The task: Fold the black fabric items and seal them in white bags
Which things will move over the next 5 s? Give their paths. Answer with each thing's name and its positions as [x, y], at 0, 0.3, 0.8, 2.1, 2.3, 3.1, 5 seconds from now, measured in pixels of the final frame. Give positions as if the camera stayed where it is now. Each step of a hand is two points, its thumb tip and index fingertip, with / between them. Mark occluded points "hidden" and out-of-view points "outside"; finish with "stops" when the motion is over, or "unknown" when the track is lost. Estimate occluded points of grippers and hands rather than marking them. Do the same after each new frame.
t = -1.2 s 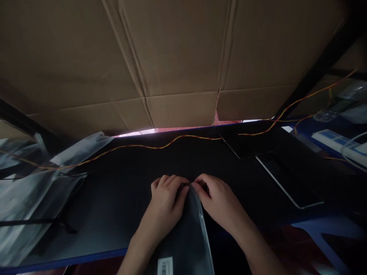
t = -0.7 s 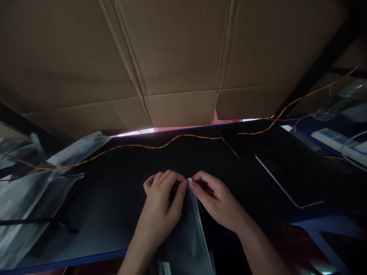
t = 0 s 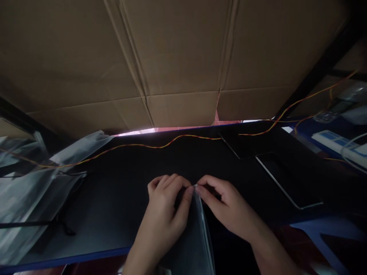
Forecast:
translucent white zip bag: [189, 241] [168, 213] [168, 197] [97, 197] [97, 197] [178, 196] [188, 215]
left hand: [187, 188]/[191, 196] [160, 161]/[163, 167] [184, 213]/[185, 187] [193, 205]/[194, 180] [168, 200]/[173, 180] [176, 214]/[172, 189] [194, 242]/[187, 196]
right hand: [197, 189]/[197, 199] [193, 241]/[201, 248] [206, 203]/[201, 184] unknown

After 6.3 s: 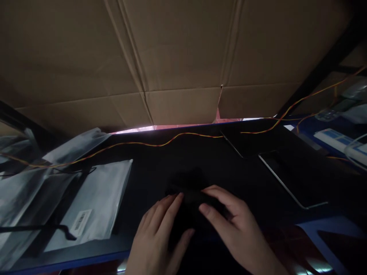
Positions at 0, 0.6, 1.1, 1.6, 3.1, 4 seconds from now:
black fabric item: [190, 210] [193, 201] [195, 209] [195, 200] [188, 201] [204, 200]
left hand: [184, 224]/[182, 197] [154, 232]/[164, 230] [172, 217]/[178, 218] [186, 201]/[189, 179] [163, 161]/[171, 154] [152, 207]/[155, 186]
right hand: [204, 201]/[200, 192] [235, 190]/[232, 187] [230, 190]/[215, 191] [206, 183]/[199, 172] [211, 152]/[202, 154] [255, 184]/[249, 177]

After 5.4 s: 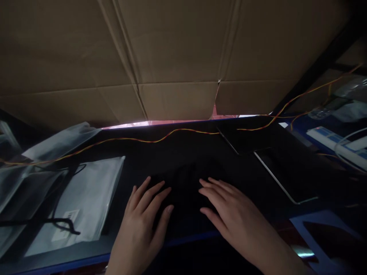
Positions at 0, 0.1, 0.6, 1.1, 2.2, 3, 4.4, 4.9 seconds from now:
translucent white zip bag: [83, 203] [83, 203] [83, 203] [83, 203] [83, 203] [83, 203] hidden [134, 236]
black fabric item: [188, 195] [188, 195] [187, 198] [189, 198] [192, 196] [171, 199] [178, 196] [178, 196]
left hand: [167, 206]/[173, 189] [167, 205]/[173, 189] [163, 205]/[172, 189] [164, 204]/[169, 186] [152, 203]/[160, 183] [159, 213]/[169, 189] unknown
right hand: [208, 204]/[199, 192] [213, 203]/[202, 187] [206, 191]/[196, 173] [222, 190]/[212, 183] [236, 179]/[246, 185] [189, 212]/[174, 198] [207, 198]/[198, 182] [157, 225]/[147, 225]

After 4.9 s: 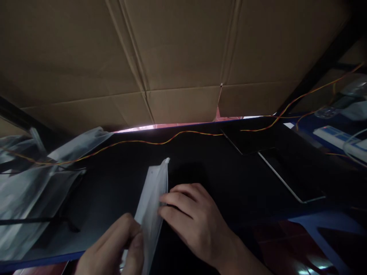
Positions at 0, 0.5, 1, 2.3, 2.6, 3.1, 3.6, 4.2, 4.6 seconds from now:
translucent white zip bag: [150, 218] [149, 204] [158, 198] [164, 219] [164, 217] [164, 213] [160, 214] [169, 214] [175, 210]
black fabric item: [186, 187] [187, 194] [199, 198] [167, 216] [166, 214] [166, 207] [162, 208] [172, 211] [176, 209]
right hand: [167, 215]/[158, 216] [176, 252]/[172, 201] [220, 206]/[196, 183] [161, 257]/[152, 229] [158, 255]/[150, 234] [150, 256]/[141, 236] [180, 221]/[169, 220] [178, 241]/[187, 230] [199, 221]/[196, 217]

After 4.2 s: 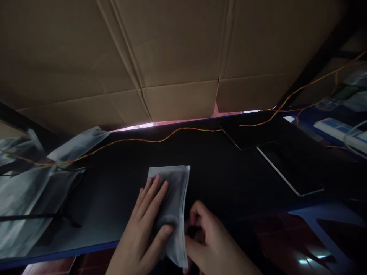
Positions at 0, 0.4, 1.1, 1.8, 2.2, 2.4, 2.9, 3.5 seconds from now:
translucent white zip bag: [166, 210] [173, 207] [176, 217] [181, 225] [183, 217] [168, 203] [167, 196] [137, 187]
left hand: [168, 220]/[166, 186] [174, 217]/[173, 186] [186, 188]/[187, 172] [182, 166]/[185, 172] [173, 161]/[177, 165] [159, 149]/[161, 151] [183, 200]/[177, 178] [131, 191]/[145, 174]
right hand: [175, 236]/[185, 225] [196, 216]/[193, 213] [203, 173]/[196, 176] [190, 171]/[193, 179] [191, 190]/[195, 199] [189, 226]/[195, 236] [192, 231]/[200, 242] [223, 178]/[219, 182]

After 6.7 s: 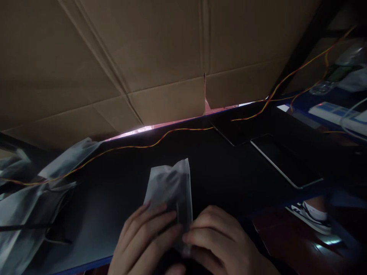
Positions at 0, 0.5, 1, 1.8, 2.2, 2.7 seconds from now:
translucent white zip bag: [169, 202] [165, 225] [177, 206] [185, 205] [177, 203] [114, 209]
black fabric item: hidden hidden hidden hidden [185, 204] [208, 189]
right hand: [188, 244]/[184, 248] [199, 217]/[190, 222] [215, 180]/[206, 172] [210, 170]/[206, 164] [197, 207]/[187, 184] [221, 182]/[219, 173]

